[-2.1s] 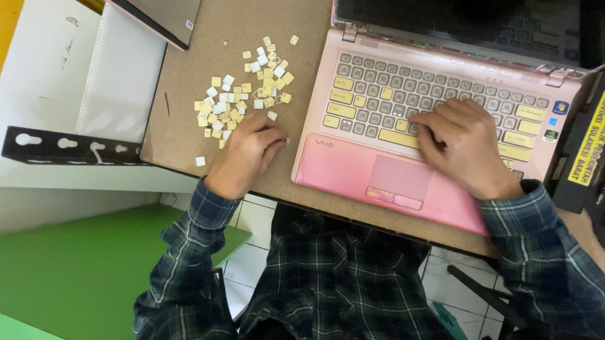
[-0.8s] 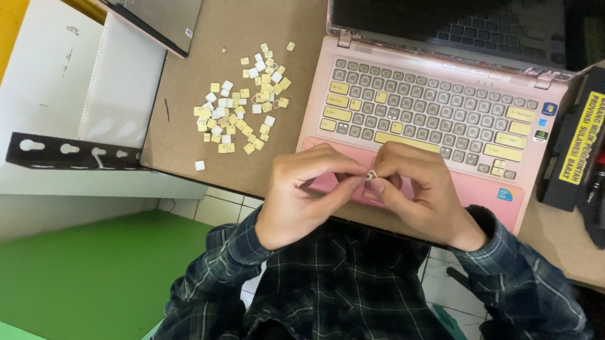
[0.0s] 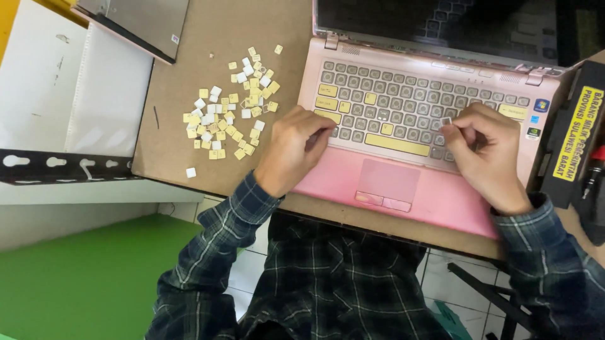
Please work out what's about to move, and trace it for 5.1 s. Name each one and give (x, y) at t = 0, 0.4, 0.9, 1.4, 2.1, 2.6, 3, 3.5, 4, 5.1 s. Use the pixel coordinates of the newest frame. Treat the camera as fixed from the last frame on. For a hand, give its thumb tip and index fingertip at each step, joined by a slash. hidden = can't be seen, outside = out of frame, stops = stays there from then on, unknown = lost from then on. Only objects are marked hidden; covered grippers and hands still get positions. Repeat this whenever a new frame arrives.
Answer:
small white plastic key hinge frame: (446, 122) (444, 124) (442, 124) (443, 124) (332, 132) (256, 138) stops
left hand: (329, 130)/(333, 130) (331, 125)/(331, 125) (328, 126)/(328, 129) (272, 111)/(282, 110) (259, 111)/(260, 113) (253, 111)/(257, 113) (273, 109)/(285, 94) (324, 98)/(349, 84) (329, 88)/(349, 79) (334, 93)/(337, 84)
right hand: (447, 121)/(450, 142) (443, 123)/(446, 144) (443, 124)/(445, 146) (441, 124)/(444, 144) (292, 178)/(309, 178) (323, 137)/(320, 126) (587, 67)/(579, 64) (540, 72)/(533, 75) (537, 73)/(532, 74) (531, 76)/(523, 72)

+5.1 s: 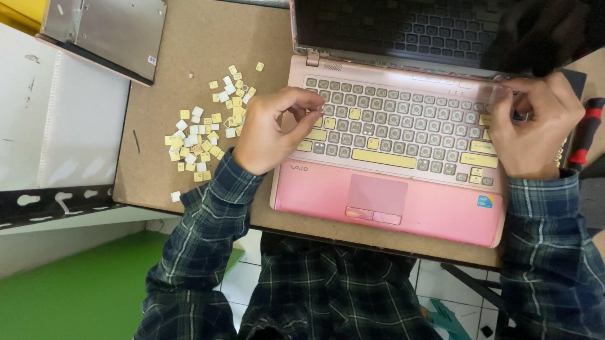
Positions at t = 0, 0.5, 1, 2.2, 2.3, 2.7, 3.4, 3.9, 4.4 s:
small white plastic key hinge frame: (242, 162) (242, 162) (242, 162) (242, 162) (242, 162) (264, 159) (306, 153) (322, 150) (355, 221)
tiny white plastic key hinge insert: (322, 110) (321, 111) (318, 109) hidden hidden (382, 152) (387, 150) stops
left hand: (319, 112)/(322, 103) (319, 116)/(322, 109) (317, 109)/(319, 107) (365, 178)/(369, 174) (352, 178)/(359, 175) (249, 157)/(250, 150) (307, 145)/(313, 139) (318, 147)/(326, 135) (350, 212)/(352, 207)
right hand: (511, 86)/(502, 82) (506, 87)/(500, 86) (507, 89)/(502, 84) (368, 174)/(365, 172) (371, 170)/(368, 170) (385, 152)/(385, 150) (390, 148)/(385, 146) stops

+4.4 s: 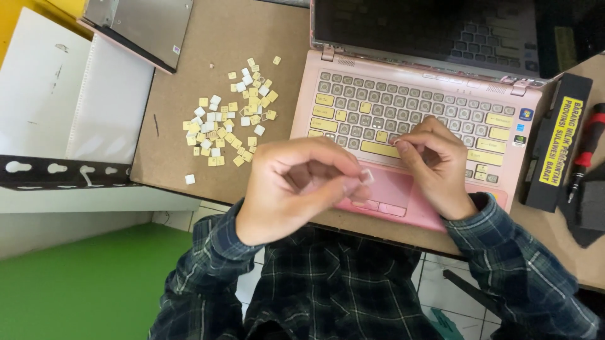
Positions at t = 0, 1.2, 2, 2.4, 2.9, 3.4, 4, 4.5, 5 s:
small white plastic key hinge frame: (366, 177) (373, 200) (386, 205) (380, 201) (346, 165) (331, 136) hidden hidden hidden
left hand: (359, 185)/(361, 179) (369, 203)/(373, 182) (390, 217)/(389, 203) (386, 209)/(381, 201) (341, 167)/(341, 157) (327, 138)/(327, 135) (325, 139)/(327, 137) stops

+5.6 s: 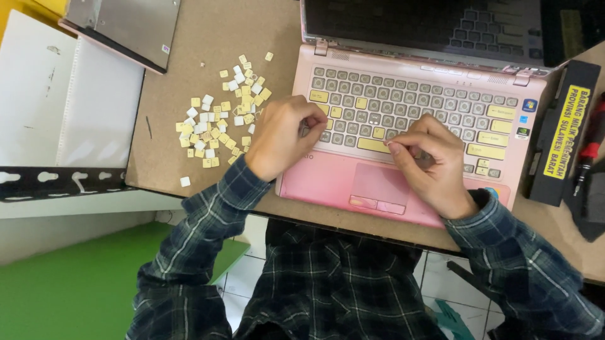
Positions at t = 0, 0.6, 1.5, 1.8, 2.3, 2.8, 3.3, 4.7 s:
left hand: (320, 128)/(323, 125) (321, 141)/(321, 138) (323, 131)/(323, 126) (323, 133)/(324, 125) (322, 140)/(321, 133) (322, 139)/(323, 130) (326, 131)/(326, 131) (323, 140)/(322, 134)

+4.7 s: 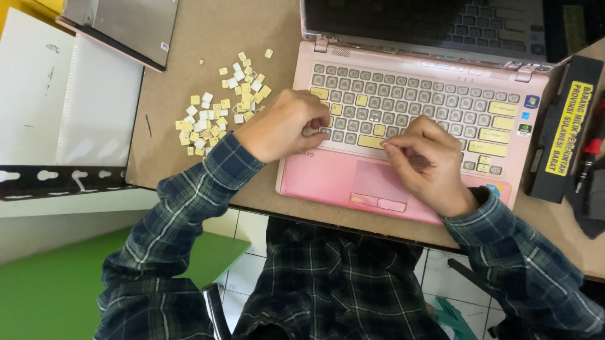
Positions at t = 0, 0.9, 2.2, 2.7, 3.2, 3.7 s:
left hand: (323, 137)/(322, 132) (324, 139)/(320, 130) (326, 134)/(316, 139) (325, 135)/(321, 139) (387, 152)/(391, 143) (389, 153)/(397, 147)
right hand: (385, 143)/(383, 143) (384, 145)/(381, 143) (382, 147)/(379, 147) (384, 145)/(381, 144) (388, 147)/(388, 152) (398, 156)/(395, 154)

